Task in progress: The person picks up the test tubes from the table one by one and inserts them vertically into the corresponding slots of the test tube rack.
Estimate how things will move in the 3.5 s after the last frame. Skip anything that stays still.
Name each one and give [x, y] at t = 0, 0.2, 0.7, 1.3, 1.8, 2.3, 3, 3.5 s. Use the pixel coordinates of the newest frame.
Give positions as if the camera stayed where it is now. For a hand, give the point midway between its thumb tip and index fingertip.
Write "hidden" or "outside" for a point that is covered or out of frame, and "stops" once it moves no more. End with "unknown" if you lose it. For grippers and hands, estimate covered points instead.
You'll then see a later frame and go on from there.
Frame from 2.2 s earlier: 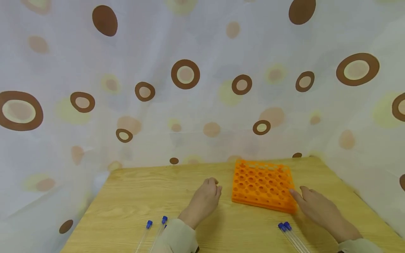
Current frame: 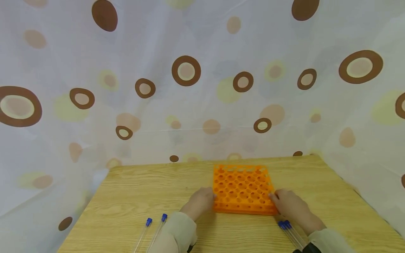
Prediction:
orange test tube rack: [244, 189] [240, 190] [235, 195] [227, 203] [224, 210] [224, 217] stops
left hand: [218, 195] [216, 198] [209, 203] [202, 215] [198, 223] unknown
right hand: [273, 197] [271, 198] [266, 201] [262, 210] [260, 218] [260, 226] stops

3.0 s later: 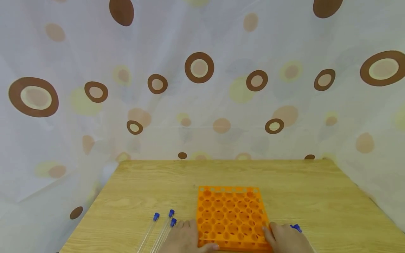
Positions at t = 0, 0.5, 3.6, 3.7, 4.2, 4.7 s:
clear test tube with blue cap: [308, 243] hidden [313, 230] [311, 226] [301, 219] [290, 212]
right hand: [268, 230] [268, 229] [310, 223] [308, 217] [298, 203] [294, 201]

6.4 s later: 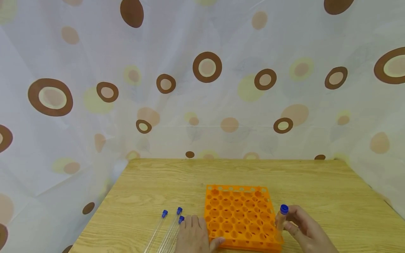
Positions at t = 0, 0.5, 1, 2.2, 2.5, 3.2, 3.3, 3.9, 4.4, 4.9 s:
clear test tube with blue cap: [313, 245] [313, 245] [313, 245] [313, 245] [310, 240] [306, 234] [303, 232] [298, 218] [291, 208] [283, 210]
right hand: [283, 214] [286, 213] [301, 210] unknown

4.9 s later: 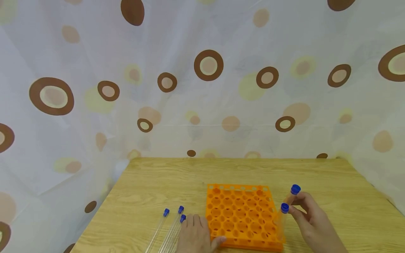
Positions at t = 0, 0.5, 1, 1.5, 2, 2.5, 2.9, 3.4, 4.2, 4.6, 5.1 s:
clear test tube with blue cap: [285, 209] [279, 211] [277, 213] stops
left hand: [218, 231] [218, 231] [218, 230] [218, 231] [218, 231] [218, 231] [218, 231] [218, 231] [212, 225] [190, 209] [163, 213]
right hand: [289, 200] [285, 201] [283, 204] [283, 206] [286, 215] [281, 235] [273, 227] [273, 225] stops

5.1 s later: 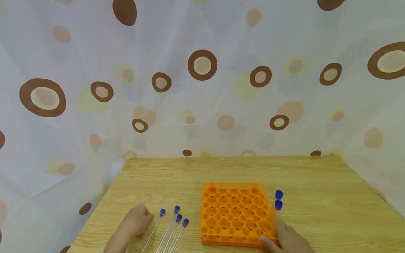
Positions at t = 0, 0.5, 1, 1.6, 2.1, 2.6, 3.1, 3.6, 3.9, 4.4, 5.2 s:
clear test tube with blue cap: [153, 231] [152, 231] [152, 231] [157, 215] [183, 199] [220, 194] [248, 194] [262, 192] [264, 194] [266, 199] [268, 199]
left hand: [159, 213] [159, 226] [159, 227] [166, 210] [191, 194] [227, 187] [255, 187] [267, 184] [270, 185] [271, 192] [271, 190]

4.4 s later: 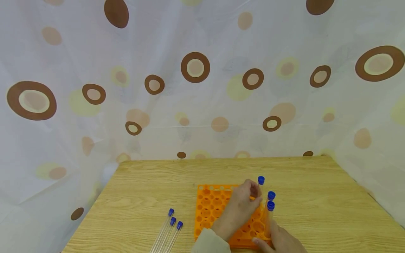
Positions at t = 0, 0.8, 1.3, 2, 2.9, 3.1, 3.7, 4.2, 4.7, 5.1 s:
clear test tube with blue cap: [162, 231] [162, 231] [162, 231] [162, 231] [162, 231] [162, 231] [162, 231] [161, 232] [160, 227] [163, 217]
left hand: [264, 192] [264, 191] [247, 186] [205, 181] [174, 201] [170, 208] [165, 227] [165, 229] [167, 223] [171, 212]

